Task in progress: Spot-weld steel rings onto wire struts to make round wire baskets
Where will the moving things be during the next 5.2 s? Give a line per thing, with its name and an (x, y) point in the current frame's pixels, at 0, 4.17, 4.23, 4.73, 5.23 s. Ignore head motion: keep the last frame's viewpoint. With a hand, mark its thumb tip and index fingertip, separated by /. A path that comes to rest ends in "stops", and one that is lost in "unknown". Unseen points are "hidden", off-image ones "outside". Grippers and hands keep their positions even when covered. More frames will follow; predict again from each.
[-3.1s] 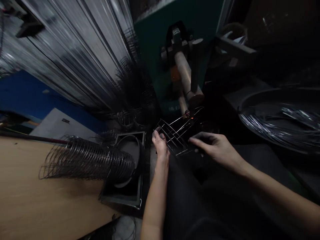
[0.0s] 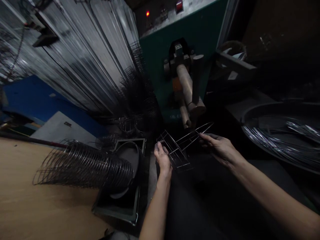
round wire basket: hidden (175, 183) (189, 184) (208, 177) (215, 176)
left hand: (159, 140)/(163, 144) (168, 167)/(162, 163) (186, 169)/(180, 166) (203, 193)/(194, 164) (199, 179)/(190, 156)
right hand: (196, 133)/(200, 136) (193, 195)/(188, 153) (199, 193)/(195, 151) (224, 178)/(212, 155) unknown

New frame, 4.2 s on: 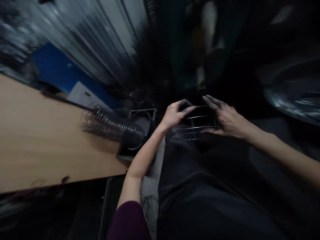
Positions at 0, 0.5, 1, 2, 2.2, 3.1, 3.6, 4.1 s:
round wire basket: (195, 124) (210, 129) (215, 128) (221, 126) (218, 131) (211, 101) (208, 96) (206, 100)
curved steel wire: hidden hidden hidden (226, 88) (218, 108) (213, 86) hidden hidden
left hand: (195, 109)/(189, 111) (205, 139)/(202, 120) (204, 127)/(200, 113) (219, 108)/(220, 107) (213, 133)/(202, 116) (205, 101)/(193, 85) (203, 97)/(191, 79) (202, 95)/(195, 80)
right hand: (202, 132)/(205, 99) (227, 127)/(221, 110) unknown

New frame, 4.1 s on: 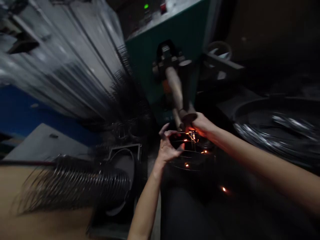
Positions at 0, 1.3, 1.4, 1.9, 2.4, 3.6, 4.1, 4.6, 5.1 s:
round wire basket: (189, 149) (190, 148) (190, 148) (190, 148) (190, 152) (182, 145) (188, 149) (254, 228) (233, 220)
curved steel wire: hidden (308, 120) (308, 133) (224, 145) (227, 119) hidden (195, 129) (229, 153) (188, 147)
left hand: (183, 145)/(172, 129) (312, 166)/(286, 140) outside/(319, 152) (235, 144)/(238, 149) (188, 154)/(177, 133) (171, 144)/(158, 129) (175, 147)/(164, 130) (199, 186)/(184, 157) (220, 168)/(222, 171)
right hand: (179, 116)/(181, 119) outside outside/(314, 109) (241, 190)/(231, 184) (229, 142)/(220, 142) unknown

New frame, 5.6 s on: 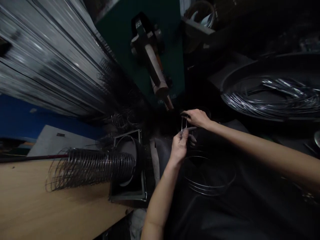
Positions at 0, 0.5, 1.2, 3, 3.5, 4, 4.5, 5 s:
round wire basket: (209, 173) (213, 172) (206, 171) (208, 169) (202, 168) (202, 168) (198, 166) (186, 135)
curved steel wire: (182, 124) (185, 124) (189, 123) (228, 132) (206, 136) (196, 136) (193, 131) (179, 100)
curved steel wire: (186, 124) (183, 127) (193, 120) (238, 133) (210, 135) (203, 136) (199, 131) (186, 99)
left hand: (187, 128)/(194, 131) (186, 133)/(197, 137) (196, 124)/(203, 126) (205, 122)/(207, 121) (195, 121)/(199, 118) (192, 125)/(194, 117) (196, 176)/(194, 159) (180, 138)/(168, 128)
right hand: (183, 117)/(181, 114) (209, 129)/(200, 121) (194, 149)/(197, 150) unknown

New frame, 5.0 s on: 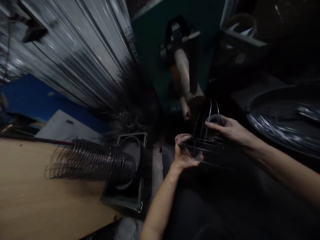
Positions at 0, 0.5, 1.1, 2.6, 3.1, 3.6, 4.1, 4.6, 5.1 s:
round wire basket: (206, 151) (195, 132) (194, 129) (191, 130) (192, 132) (203, 138) (222, 149) outside outside
curved steel wire: (210, 111) hidden hidden hidden hidden hidden (234, 134) hidden hidden
curved steel wire: (218, 111) hidden hidden hidden hidden hidden (243, 136) hidden hidden
left hand: (200, 153)/(189, 139) (192, 138)/(180, 123) (190, 133)/(178, 114) (182, 130)/(169, 116) (182, 129)/(168, 113) (188, 149)/(185, 132) (217, 155)/(210, 165) (199, 153)/(199, 162) (192, 157)/(199, 149)
right hand: (201, 125)/(207, 124) (190, 109)/(197, 109) (188, 108)/(197, 108) (188, 101)/(192, 101) (190, 100)/(193, 100) unknown

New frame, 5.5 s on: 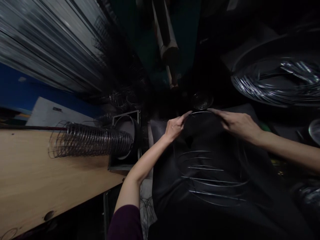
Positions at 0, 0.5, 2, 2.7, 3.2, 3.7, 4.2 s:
round wire basket: (212, 177) (212, 173) (197, 147) (207, 149) (197, 149) (192, 146) (210, 137)
left hand: (186, 120)/(191, 113) (179, 109)/(184, 102) (164, 90)/(165, 94) (166, 89)/(167, 92) (162, 91)/(165, 94) (161, 90)/(163, 94) (157, 122)/(165, 122)
right hand: (218, 119)/(209, 111) (212, 105)/(197, 97) (188, 86)/(184, 85) (186, 83)/(190, 86) (194, 83)/(194, 91) (195, 83)/(194, 91) (252, 81)/(239, 84)

